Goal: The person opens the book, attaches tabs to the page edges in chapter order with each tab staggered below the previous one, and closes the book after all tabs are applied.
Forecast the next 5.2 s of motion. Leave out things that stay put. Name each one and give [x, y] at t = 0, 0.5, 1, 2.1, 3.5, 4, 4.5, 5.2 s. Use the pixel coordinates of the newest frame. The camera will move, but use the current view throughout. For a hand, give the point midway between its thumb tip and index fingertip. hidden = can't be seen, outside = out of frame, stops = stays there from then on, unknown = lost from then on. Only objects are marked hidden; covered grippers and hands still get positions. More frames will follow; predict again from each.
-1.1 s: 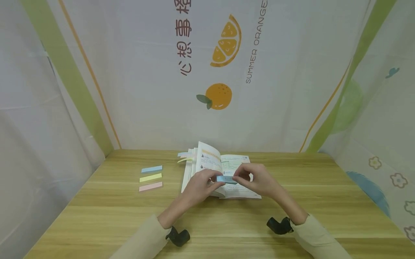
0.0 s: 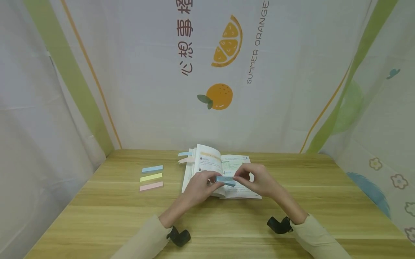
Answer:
blue sticky tab pad: [226, 182] [224, 187] [221, 190] [203, 170] [188, 167] [178, 171] [170, 173] [162, 183]
single blue sticky tab: [225, 178] [227, 176] [228, 175] [231, 171] [229, 173] [228, 174] [227, 175] [225, 176]
left hand: [220, 182] [218, 187] [214, 188] [197, 170] [180, 166] [172, 170] [162, 173] [154, 184]
right hand: [233, 179] [234, 175] [236, 175] [238, 171] [234, 173] [234, 174] [233, 175] [231, 177]

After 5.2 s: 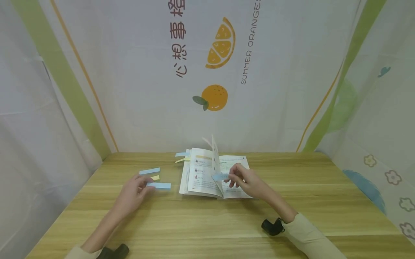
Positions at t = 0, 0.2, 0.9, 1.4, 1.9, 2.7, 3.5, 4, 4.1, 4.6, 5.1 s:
blue sticky tab pad: [159, 186] [157, 190] [152, 197] stops
single blue sticky tab: [221, 177] [221, 177] [221, 178] [221, 178] [219, 179] [215, 181] [216, 179] [229, 164] [231, 163] [240, 162] [245, 166]
left hand: [150, 187] [148, 191] [143, 199] [142, 201] [145, 194] [180, 172] [209, 167] [215, 170] [216, 170] [218, 174] [223, 177]
right hand: [227, 178] [227, 178] [226, 178] [225, 179] [224, 179] [219, 181] [221, 177] [235, 166] [237, 165] [246, 161] [250, 166]

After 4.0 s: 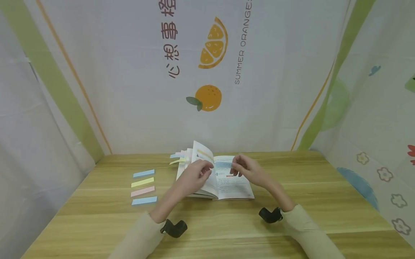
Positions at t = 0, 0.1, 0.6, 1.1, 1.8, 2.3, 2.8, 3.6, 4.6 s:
single blue sticky tab: [223, 165] [226, 164] [235, 162] [240, 167] [248, 172] [249, 176] [250, 176] stops
left hand: [209, 171] [211, 171] [213, 175] [218, 178] [228, 179] [234, 180] [237, 181] [239, 182] [240, 184]
right hand: [229, 167] [232, 165] [241, 161] [245, 166] [252, 172] [252, 175] [254, 175] [255, 178] [252, 175]

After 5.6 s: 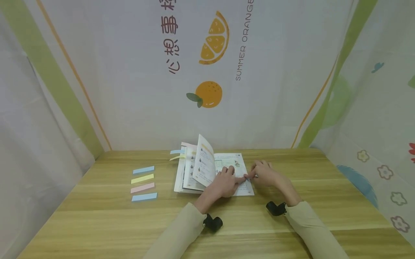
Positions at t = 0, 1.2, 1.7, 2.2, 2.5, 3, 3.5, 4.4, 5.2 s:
left hand: [240, 181] [239, 182] [238, 182] [230, 178] [219, 174] [201, 172] [188, 171] [179, 167] [217, 167]
right hand: [245, 180] [247, 181] [246, 180] [245, 179] [243, 179] [238, 172] [240, 171] [243, 172] [237, 165]

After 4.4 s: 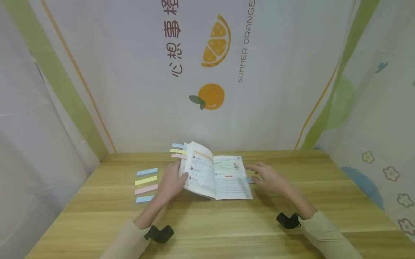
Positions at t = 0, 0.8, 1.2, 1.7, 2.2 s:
paperback book with colorful cover: [215, 175] [225, 174] [228, 171] [227, 175] hidden
left hand: [181, 168] [219, 169] [225, 184] [224, 192] unknown
right hand: [245, 173] [240, 167] [238, 166] [238, 186] unknown

